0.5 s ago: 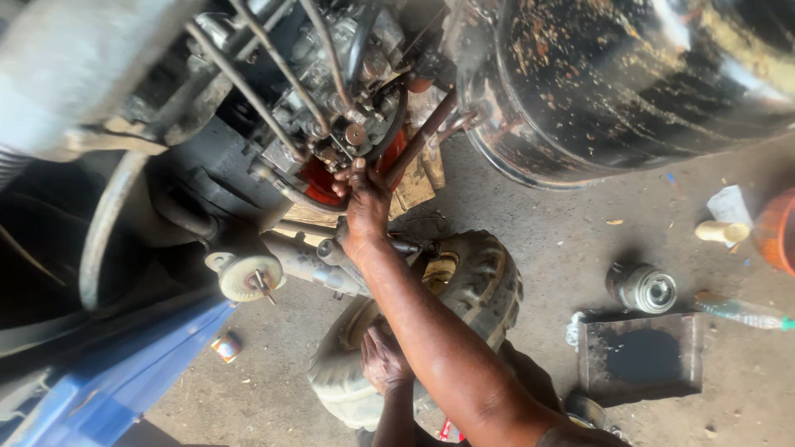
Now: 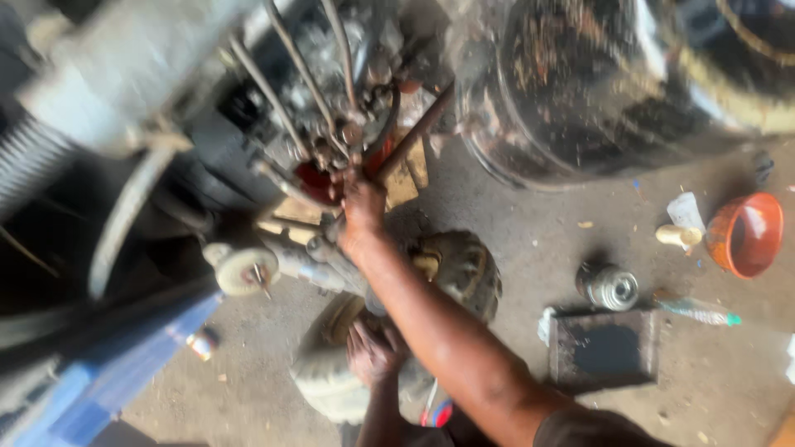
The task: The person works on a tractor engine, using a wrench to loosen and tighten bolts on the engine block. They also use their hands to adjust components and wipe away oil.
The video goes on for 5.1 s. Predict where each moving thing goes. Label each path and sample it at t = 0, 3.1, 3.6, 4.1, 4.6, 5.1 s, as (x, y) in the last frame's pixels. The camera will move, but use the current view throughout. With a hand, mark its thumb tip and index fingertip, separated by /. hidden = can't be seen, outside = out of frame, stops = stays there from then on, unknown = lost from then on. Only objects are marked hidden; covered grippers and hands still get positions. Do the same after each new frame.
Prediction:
silver pliers: hidden (636, 64) (576, 258) (491, 254) (442, 264) (418, 233)
thin metal hex key: hidden hidden hidden (410, 242) (377, 239) (359, 199)
right hand: (354, 166)/(340, 170) (623, 94)/(625, 103) (601, 278)/(572, 280) (527, 268)/(515, 238) (473, 284)/(462, 255) (444, 259)/(444, 249)

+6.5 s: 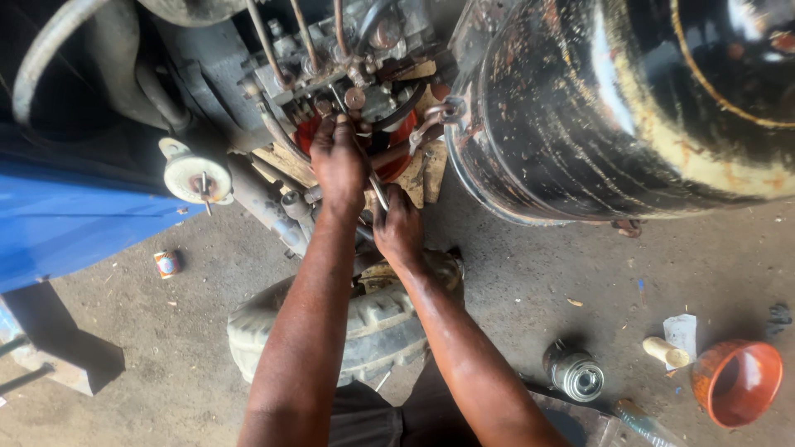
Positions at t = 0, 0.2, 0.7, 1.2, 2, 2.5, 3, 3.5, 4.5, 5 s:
silver pliers: (371, 178) (367, 167) (367, 166) (361, 162) (363, 176) (389, 215) (442, 273) (471, 244) hidden hidden
left hand: (342, 114)/(356, 108) (331, 138)/(335, 125) (391, 168)/(395, 171) (384, 162)/(383, 184) (338, 156)/(320, 131) (361, 131)/(356, 130) (365, 303)/(368, 292) (360, 376)/(361, 367) (364, 362)/(353, 356) unknown
right hand: (373, 191)/(379, 193) (374, 194)/(381, 194) (382, 193)/(379, 188) (368, 202)/(364, 202) (358, 202)/(362, 215) (389, 234)/(387, 249) (442, 294)/(442, 306) (472, 268)/(477, 266) (400, 230)/(394, 217) (382, 262)/(367, 245)

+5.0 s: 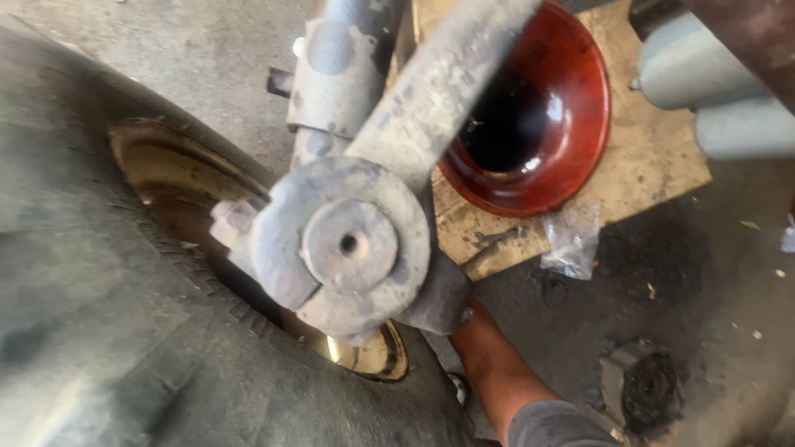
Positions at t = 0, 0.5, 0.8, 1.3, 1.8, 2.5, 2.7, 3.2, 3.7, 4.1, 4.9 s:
silver pliers: hidden hidden (486, 349) outside hidden outside outside outside outside (780, 64) (791, 53)
right hand: (367, 287)/(373, 238) (398, 277)/(408, 249) (489, 377)/(501, 338) outside unknown

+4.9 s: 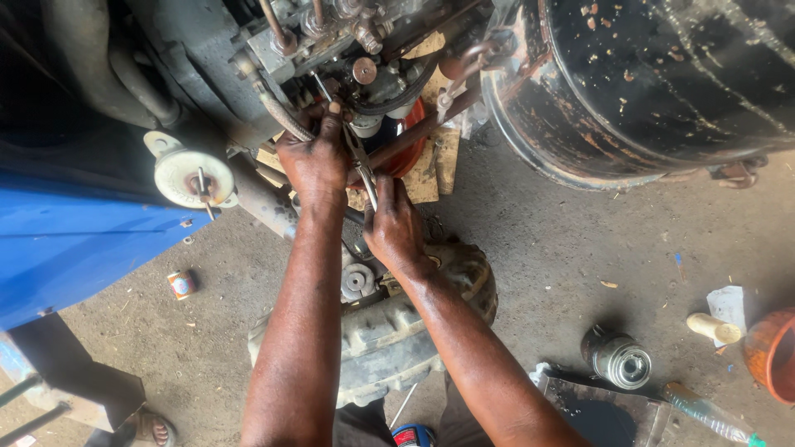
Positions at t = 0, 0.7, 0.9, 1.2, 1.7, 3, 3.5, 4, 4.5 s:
silver pliers: (363, 169) (363, 170) (363, 169) (363, 165) (361, 165) (359, 154) (355, 157) (350, 150) hidden
left hand: (335, 106)/(335, 107) (361, 138)/(351, 117) (342, 150)/(329, 140) (366, 169)/(366, 162) (339, 161)/(348, 165) (385, 180)/(393, 168) (383, 177)/(377, 176) (359, 167)/(342, 171) (339, 86)/(337, 119)
right hand: (374, 208)/(380, 175) (367, 202)/(363, 179) (372, 208)/(362, 183) (375, 200)/(370, 173) (375, 197)/(377, 164) (374, 189)/(370, 180) (362, 192)/(356, 189) (356, 180)/(351, 189) (358, 188)/(353, 191)

